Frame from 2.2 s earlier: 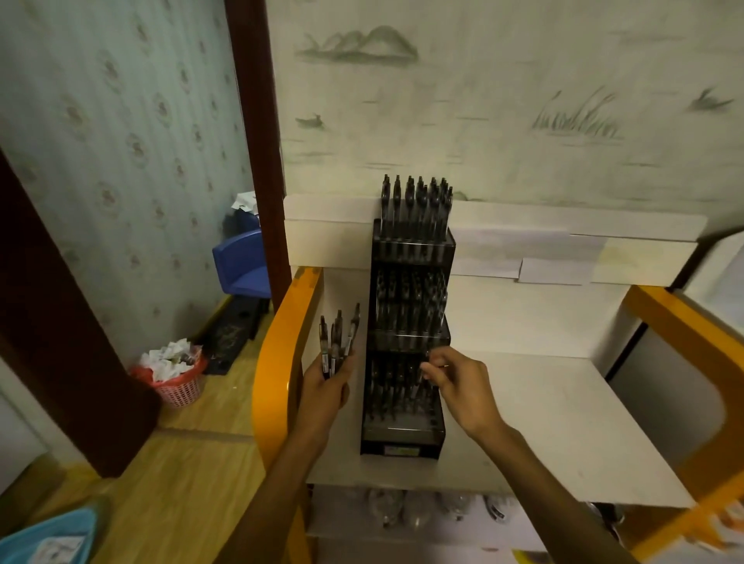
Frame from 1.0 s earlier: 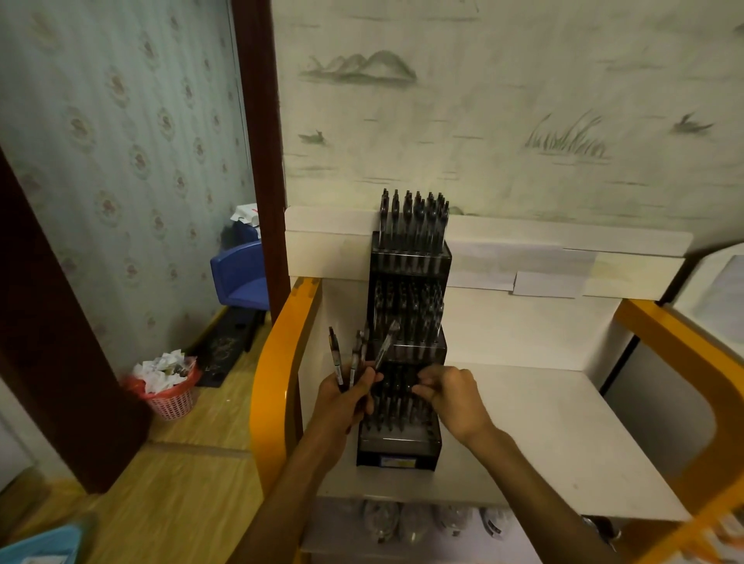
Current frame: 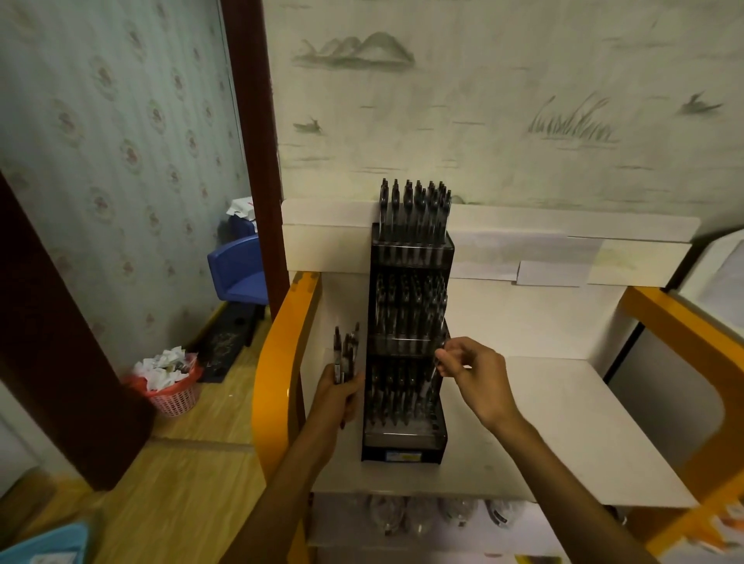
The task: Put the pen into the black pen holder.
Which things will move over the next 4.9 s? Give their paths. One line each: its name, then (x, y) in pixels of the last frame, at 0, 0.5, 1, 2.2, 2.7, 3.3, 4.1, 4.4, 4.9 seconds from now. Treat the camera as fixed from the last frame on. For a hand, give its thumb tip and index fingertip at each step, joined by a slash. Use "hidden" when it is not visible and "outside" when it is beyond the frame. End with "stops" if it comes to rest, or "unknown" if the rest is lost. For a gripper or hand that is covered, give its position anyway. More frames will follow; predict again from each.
black pen: (436, 370) (427, 386) (423, 399) hidden hidden hidden hidden hidden hidden
black pen: hidden (372, 349) (390, 361) (443, 364) (438, 389) (439, 402) hidden hidden hidden
black pen: hidden hidden hidden (368, 358) (361, 354) (376, 358) (391, 363) (392, 380) (379, 390)
black pen: (337, 355) (341, 355) (348, 357) (355, 352) (347, 350) (352, 349) (379, 369) (351, 348) (345, 346)
left hand: (362, 376)/(359, 375) (363, 366)/(372, 369) (373, 376)/(379, 371) (376, 375)/(379, 376) (360, 367)/(362, 384) (365, 375)/(364, 388) (373, 376)/(386, 388) (348, 366)/(358, 366) (344, 362)/(350, 359)
right hand: (439, 351)/(440, 350) (426, 371)/(428, 368) (422, 388)/(426, 388) (456, 348)/(454, 348) (440, 372)/(442, 370) (440, 390)/(443, 405) (400, 356)/(393, 353) (402, 361)/(405, 354) (381, 378)/(383, 370)

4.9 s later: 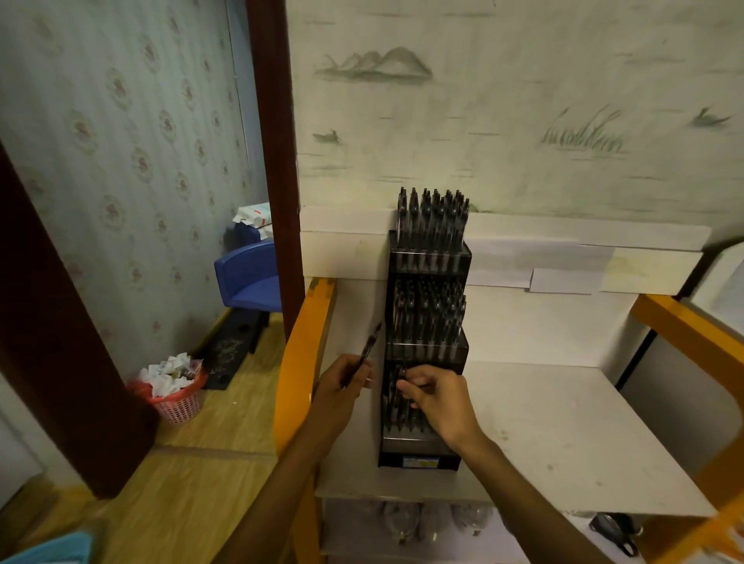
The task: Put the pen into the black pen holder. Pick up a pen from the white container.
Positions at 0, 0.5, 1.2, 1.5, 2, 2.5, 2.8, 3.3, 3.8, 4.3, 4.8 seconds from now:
black pen: (365, 351) (366, 354) (411, 371) (422, 386) (413, 396) (411, 408) hidden hidden hidden hidden hidden
left hand: (364, 367)/(370, 365) (364, 370)/(370, 368) (402, 386)/(406, 379) (393, 372)/(391, 360) (394, 373)/(394, 358) (399, 370)/(399, 357) (451, 364)/(453, 351) (707, 414)/(699, 389) outside outside outside
right hand: (400, 384)/(402, 376) (392, 403)/(397, 394) (423, 357)/(419, 352) (426, 371)/(427, 361) (412, 385)/(411, 378) (409, 404)/(413, 405) (460, 383)/(457, 373) (696, 424)/(686, 399) outside outside outside

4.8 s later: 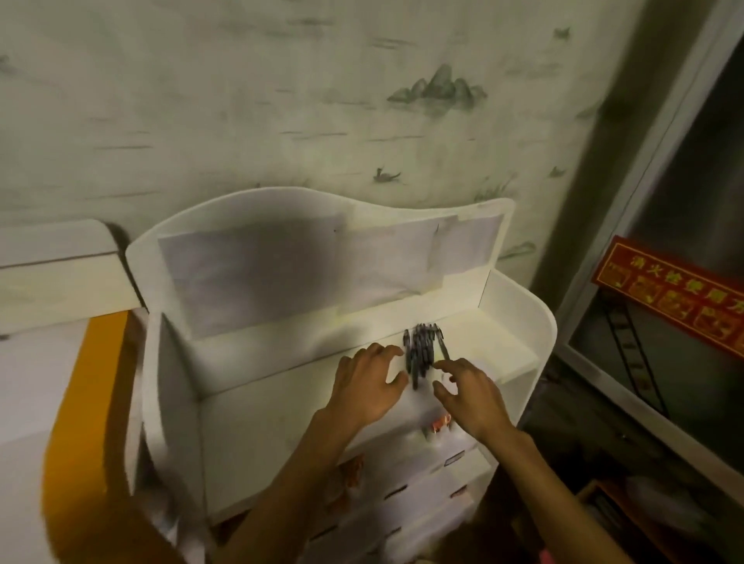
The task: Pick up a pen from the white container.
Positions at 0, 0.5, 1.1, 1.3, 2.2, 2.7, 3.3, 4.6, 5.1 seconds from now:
bunch of black pens: (415, 352) (415, 352) (415, 353) (414, 354) (400, 341) (396, 339) (404, 340) (378, 334) (355, 345)
left hand: (404, 369)/(401, 349) (418, 356)/(405, 349) (409, 355)/(402, 365) (418, 357)/(398, 362) (409, 340)/(400, 350) (406, 340)/(403, 356) (411, 346)/(401, 351) (383, 343)/(370, 330) (375, 344)/(371, 352)
right hand: (434, 383)/(431, 365) (445, 343)/(439, 332) (458, 336)/(451, 326) (453, 329)/(447, 319) (443, 326)/(438, 322) (443, 323)/(437, 318) (444, 327)/(438, 322) (431, 327)/(424, 321) (411, 333)/(404, 327)

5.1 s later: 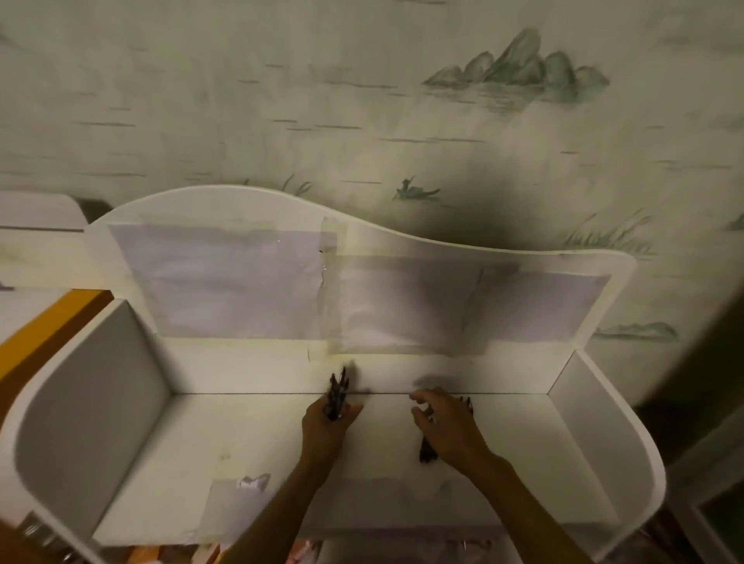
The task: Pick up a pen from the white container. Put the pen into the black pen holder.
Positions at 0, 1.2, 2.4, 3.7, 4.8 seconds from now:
bunch of black pens: (337, 395) (116, 399) outside outside outside
left hand: (359, 404)/(349, 414) (146, 387)/(146, 407) outside outside outside
right hand: (412, 407)/(407, 395) (203, 380)/(199, 361) outside outside outside

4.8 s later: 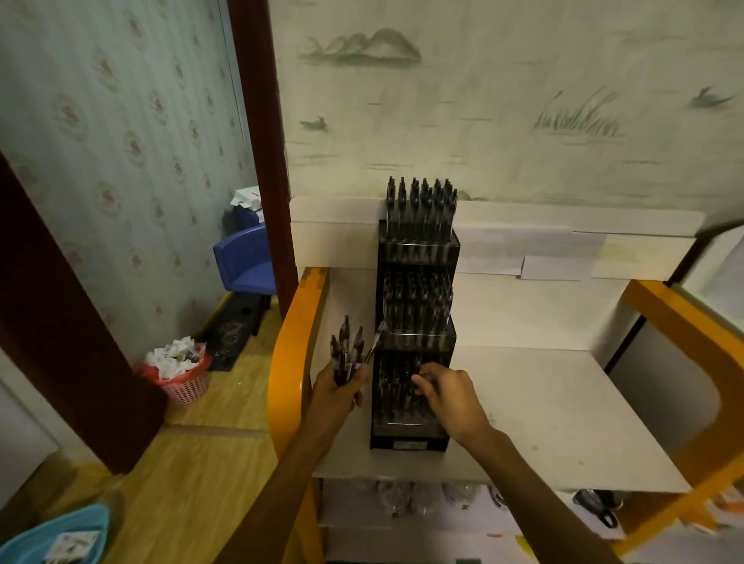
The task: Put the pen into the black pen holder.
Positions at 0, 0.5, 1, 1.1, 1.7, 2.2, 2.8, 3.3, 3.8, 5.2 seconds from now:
bunch of black pens: (345, 355) (355, 349) (374, 350) (376, 350) (343, 344) (345, 347) (373, 348) (396, 351) (369, 341) (395, 338)
black pen: (374, 344) (388, 336) (412, 341) (413, 342) (430, 375) (422, 385) hidden hidden hidden hidden
black pen: hidden hidden hidden hidden hidden (367, 341) (392, 348) (418, 361) (440, 358) (436, 396)
left hand: (363, 366)/(365, 367) (370, 362)/(374, 367) (388, 361)/(392, 362) (390, 361)/(393, 360) (353, 361)/(350, 369) (360, 362)/(361, 366) (380, 362)/(387, 367) (403, 366)/(414, 373) (370, 353)/(383, 360) (395, 358)/(401, 364)
right hand: (415, 374)/(415, 377) (410, 392)/(410, 396) (423, 337)/(415, 333) (423, 336)/(415, 335) (435, 358)/(434, 363) (423, 372)/(423, 374) (437, 376)/(432, 370) (435, 348)/(425, 343) (454, 340)/(449, 339) (433, 391)/(435, 398)

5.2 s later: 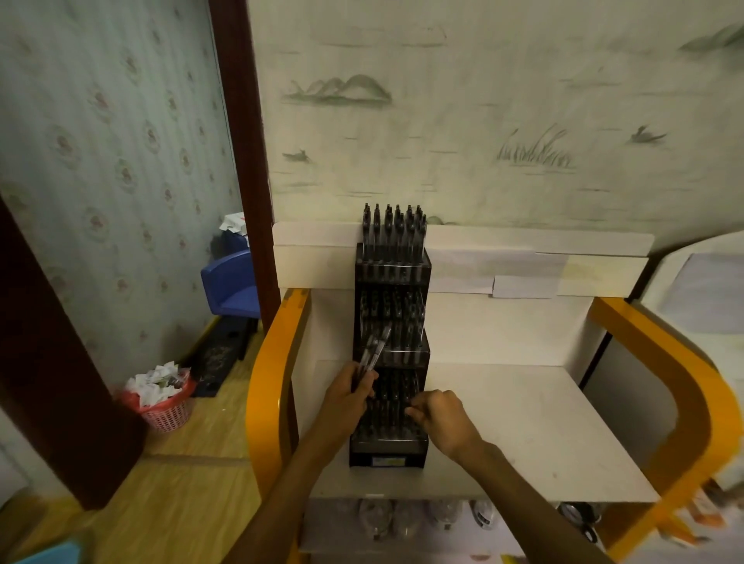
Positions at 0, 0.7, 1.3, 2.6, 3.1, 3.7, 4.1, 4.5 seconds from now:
black pen: (379, 349) (409, 366) (427, 375) hidden hidden hidden hidden hidden
black pen: hidden (387, 368) (357, 357) (369, 366) (367, 379) (364, 398) (360, 406) (365, 417)
left hand: (370, 374)/(377, 380) (391, 382)/(405, 388) (354, 373)/(357, 379) (362, 382)/(370, 385) (358, 377)/(367, 379) (351, 368)/(354, 354) (346, 358)/(349, 345) (350, 361)/(353, 346)
right hand: (409, 406)/(411, 414) (422, 356)/(412, 352) (431, 369)/(430, 365) (388, 363)/(386, 359) (380, 358)/(378, 355) (367, 387)/(367, 382) (361, 397)/(361, 393) (369, 416)/(369, 412)

